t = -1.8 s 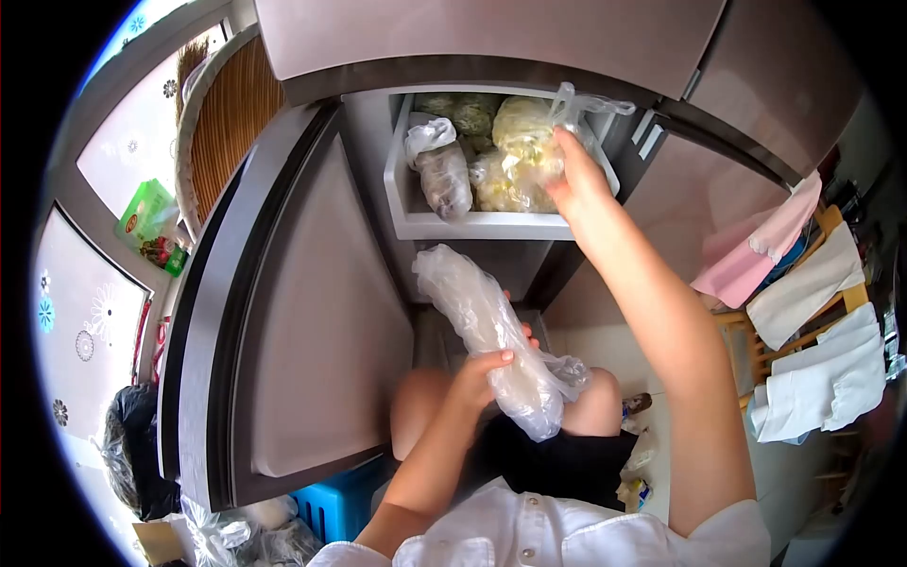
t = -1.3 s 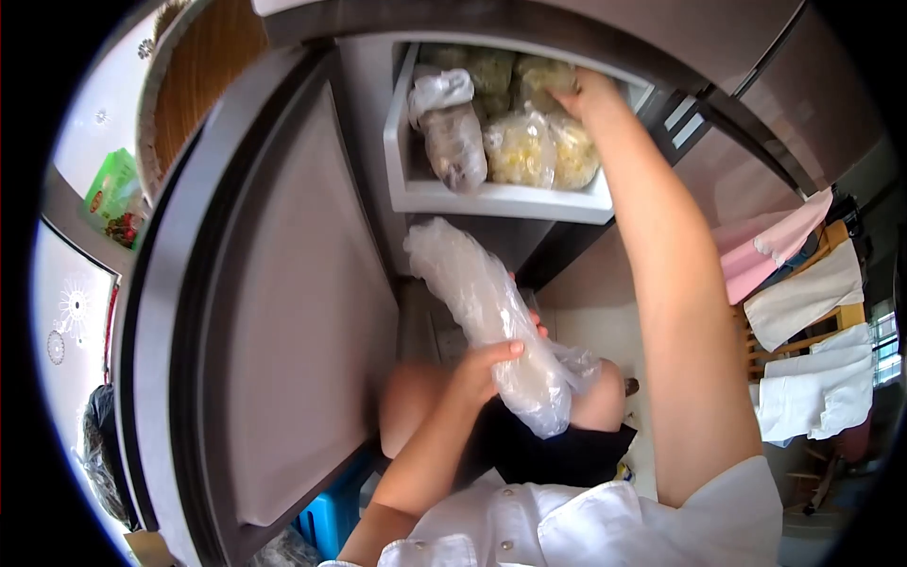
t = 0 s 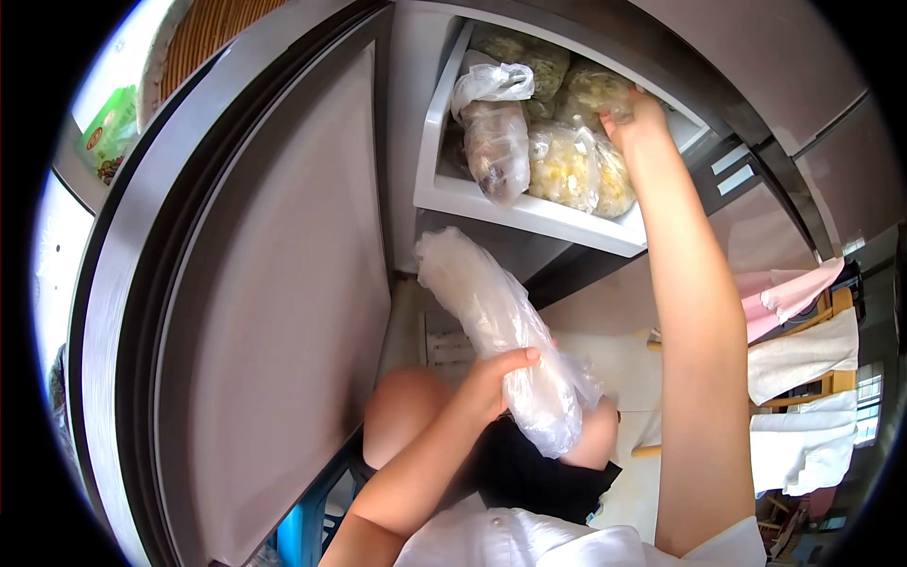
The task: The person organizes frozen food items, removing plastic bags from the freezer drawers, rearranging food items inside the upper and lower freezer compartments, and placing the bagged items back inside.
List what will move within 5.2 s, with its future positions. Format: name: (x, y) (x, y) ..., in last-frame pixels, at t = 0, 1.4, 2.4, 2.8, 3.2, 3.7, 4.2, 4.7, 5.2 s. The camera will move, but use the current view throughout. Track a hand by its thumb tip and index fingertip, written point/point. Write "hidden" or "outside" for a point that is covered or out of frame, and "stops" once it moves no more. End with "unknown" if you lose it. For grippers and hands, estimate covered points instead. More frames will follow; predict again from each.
long white food in clear plastic bag: (503, 337) (511, 380) (473, 342) (482, 362) (548, 420) (494, 366) (426, 292) (428, 287) (425, 285)
round bag of yellow-green vegetables: (592, 94) (502, 337) (462, 302) (465, 314) (509, 358) (510, 352) (510, 346) (507, 347) (503, 343)
oblong bag of pale yellow vegetables: (700, 542) (700, 542) (607, 542) (691, 538) (770, 463) (677, 214) (631, 151) (606, 118) (605, 111)
left hand: (536, 358)/(538, 323) (477, 351)/(509, 315) (440, 315)/(453, 277) (432, 320)/(456, 288) (462, 356)/(490, 316) unknown
right hand: (632, 81)/(625, 77) (618, 521)/(625, 515) (565, 550)/(558, 549) (636, 543)/(630, 526) (721, 457)/(706, 426) (707, 238)/(675, 222) (655, 138)/(647, 160) (628, 91)/(629, 128) (620, 104)/(623, 103)

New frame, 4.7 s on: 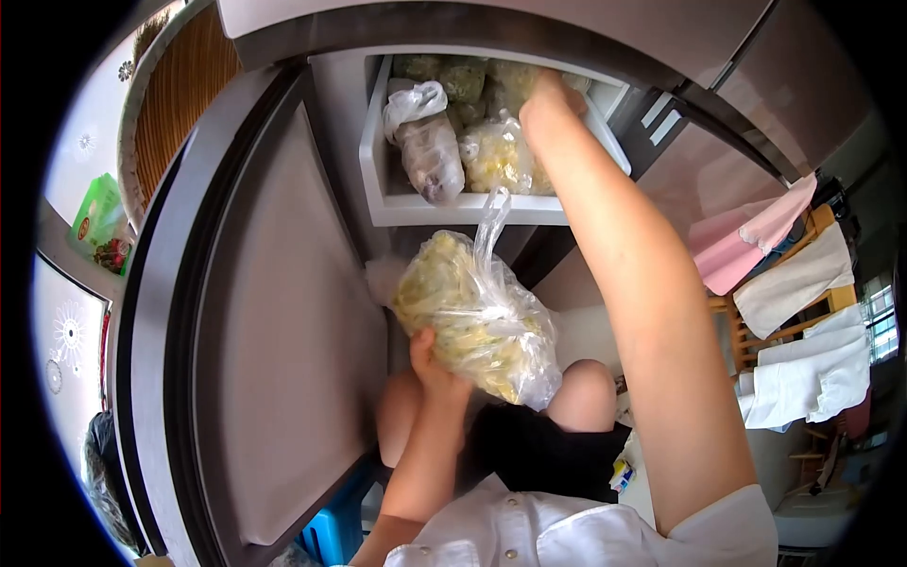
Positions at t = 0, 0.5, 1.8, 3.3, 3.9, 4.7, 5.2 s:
long white food in clear plastic bag: (387, 278) (386, 277) (413, 282) (417, 265) (470, 321) stops
round bag of yellow-green vegetables: (471, 315) (468, 314) (491, 321) (497, 310) (516, 123) (505, 103) (506, 102)
left hand: (427, 329)/(447, 290) (425, 329)/(451, 295) (456, 333)/(490, 314) (427, 334)/(482, 288) (420, 333)/(479, 283) (433, 331)/(481, 287) (428, 328)/(480, 287)
right hand: (533, 53)/(548, 87) (532, 68)/(538, 66) (489, 39)/(508, 15) (519, 359)/(548, 295) (554, 111)/(552, 108) (510, 127)/(505, 90) (528, 100)/(544, 75)

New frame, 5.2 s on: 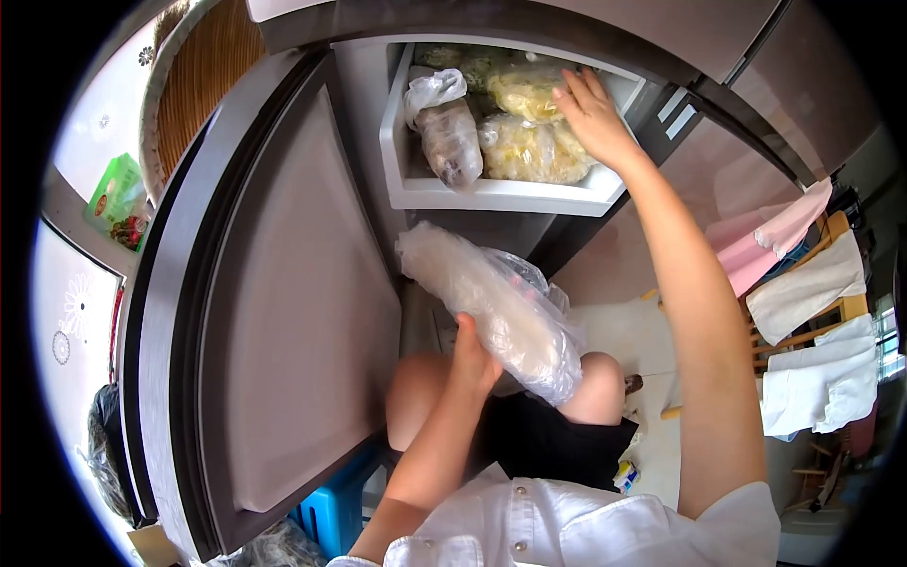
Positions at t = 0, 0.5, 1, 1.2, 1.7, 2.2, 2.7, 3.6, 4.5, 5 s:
long white food in clear plastic bag: (493, 309) (491, 311) (488, 313) (486, 314) (470, 325) (509, 333) (561, 347) (584, 357) (570, 364) (568, 360)
small knotted bag of brown food: (448, 137) (448, 137) (448, 137) (448, 137) (448, 137) (448, 137) (452, 123) (475, 199) (545, 365) (563, 373)
right hand: (558, 89)/(571, 66) (588, 128)/(575, 79) (581, 126)/(567, 74) (561, 120)/(562, 59) (535, 263)/(537, 219) (532, 408)/(523, 363) (574, 405)/(555, 365) (594, 404)/(576, 368) (573, 404)/(573, 366) (578, 405)/(586, 362)

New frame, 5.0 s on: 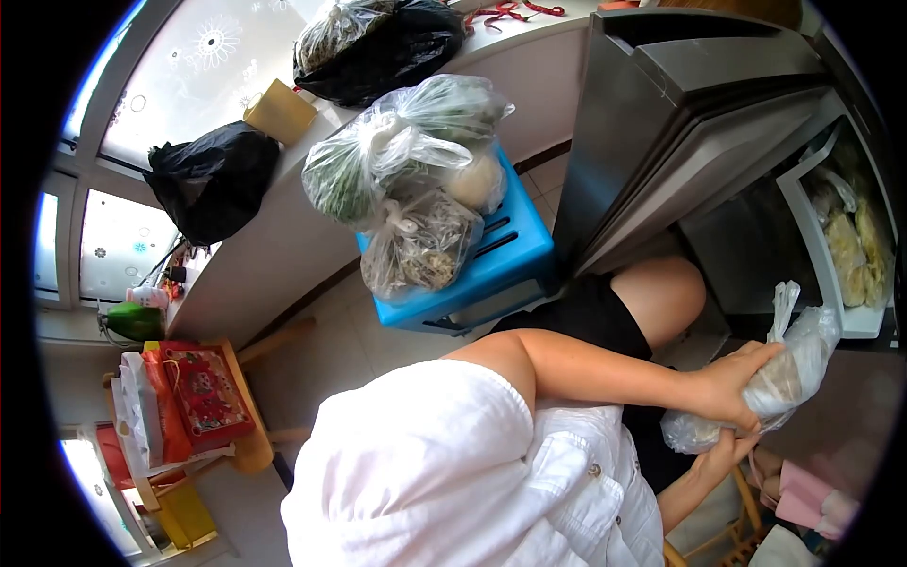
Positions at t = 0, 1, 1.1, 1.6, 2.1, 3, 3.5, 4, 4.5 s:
long white food in clear plastic bag: (758, 386) (728, 390) (731, 387) (749, 390) (748, 393) (754, 392) (752, 389) (749, 391) (716, 409)
small knotted bag of brown food: (774, 380) (745, 402) (743, 404) (745, 411) (745, 412) (744, 407) (737, 404) (749, 407) (750, 425)
small clear bag of dark food with loop handles: (829, 196) (829, 196) (829, 196) (829, 196) (829, 196) (834, 193) (823, 188) (833, 191) (813, 355)
left hand: (746, 426)/(778, 342) (758, 380)/(774, 349) (758, 380)/(774, 350) (749, 383)/(766, 358) (751, 375)/(768, 348) (829, 209)/(831, 176) (820, 215)/(828, 180) (826, 217)/(834, 189) (793, 380)/(814, 331)
right hand: (733, 416)/(756, 403) (761, 413)/(743, 383) (759, 416)/(744, 384) (763, 424)/(754, 388) (763, 427)/(756, 391) (761, 427)/(756, 390) (754, 423)/(750, 391) (761, 421)/(753, 389) (760, 435)/(759, 397)

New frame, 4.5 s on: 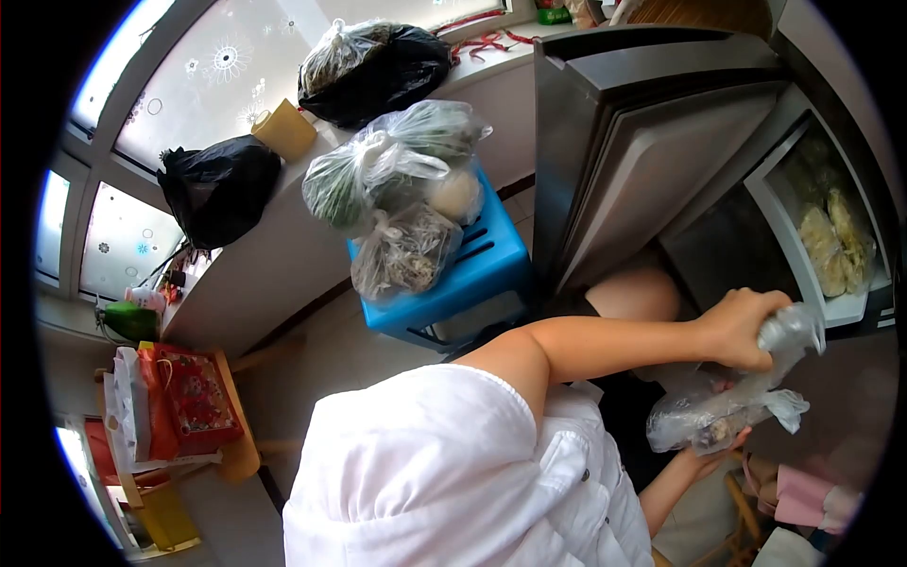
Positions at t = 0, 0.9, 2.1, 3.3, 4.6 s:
long white food in clear plastic bag: (697, 408) (741, 399) (733, 389) (748, 403) hidden
small knotted bag of brown food: (734, 422) (751, 441) (737, 430) (732, 439) hidden
small clear bag of dark food with loop handles: (787, 337) (736, 369) (714, 370) (728, 378) hidden
clear bag of grey-green food pieces: (405, 255) (432, 248) (426, 281) (811, 170) (819, 179)
left hand: (765, 359)/(782, 312) (412, 233)/(430, 207) (372, 253)/(390, 244) (797, 122)/(814, 131) (805, 210)/(828, 168)
right hand: (745, 430)/(740, 393) (748, 446)/(754, 401) (747, 435)/(743, 401) (743, 457)/(747, 410) unknown

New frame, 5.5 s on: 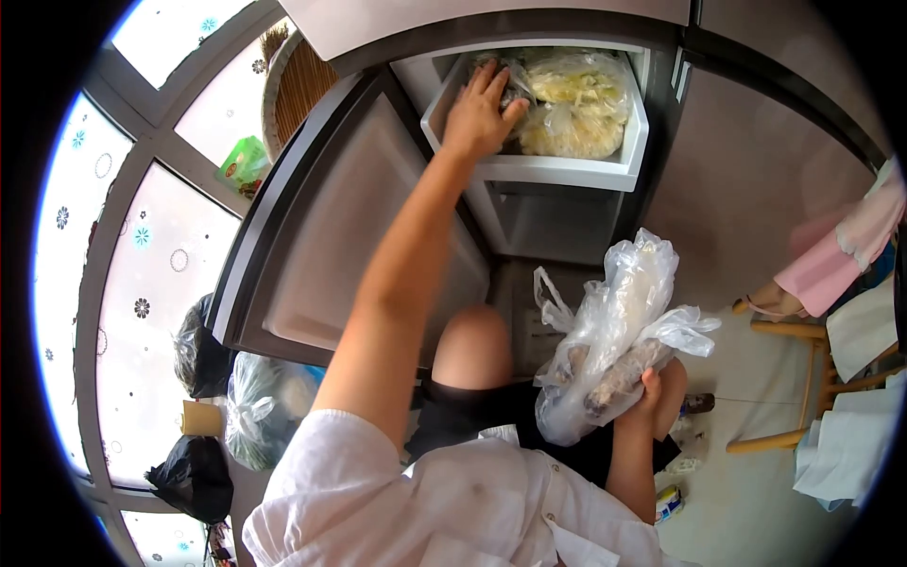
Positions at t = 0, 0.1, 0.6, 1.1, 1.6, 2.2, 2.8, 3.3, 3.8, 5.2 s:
small knotted bag of brown food: (633, 369) (635, 366) (632, 361) (647, 352) (648, 354) (645, 354) (646, 354) (648, 352) (638, 364) (644, 357)
small clear bag of dark food with loop handles: (571, 347) (570, 347) (571, 343) (589, 330) (593, 331) (589, 333) (592, 331) (593, 332) (574, 347) (584, 341)
tied clear bags of green vegetables: (252, 411) (252, 411) (252, 411) (252, 411) (251, 404) (170, 413) (294, 472) (304, 456) stops
small bag with round white food: (298, 393) (298, 393) (298, 393) (298, 393) (298, 393) (298, 393) (298, 393) (298, 393) (290, 384) (235, 385)
left hand: (523, 96)/(500, 64) (522, 99)/(500, 66) (534, 183)/(492, 132) (533, 235)/(495, 172) (260, 424)/(227, 403) (142, 414)/(129, 401) (265, 475)/(257, 463) (281, 479)/(272, 456) (290, 399)/(267, 375) (226, 409)/(232, 378)
right hand: (653, 371)/(632, 333) (653, 371)/(634, 333) (654, 363)/(627, 330) (666, 353)/(645, 328) (666, 355)/(649, 329) (667, 352)/(650, 326) (667, 350)/(650, 327) (669, 348)/(651, 326) (660, 362)/(639, 336) (664, 355)/(644, 332)

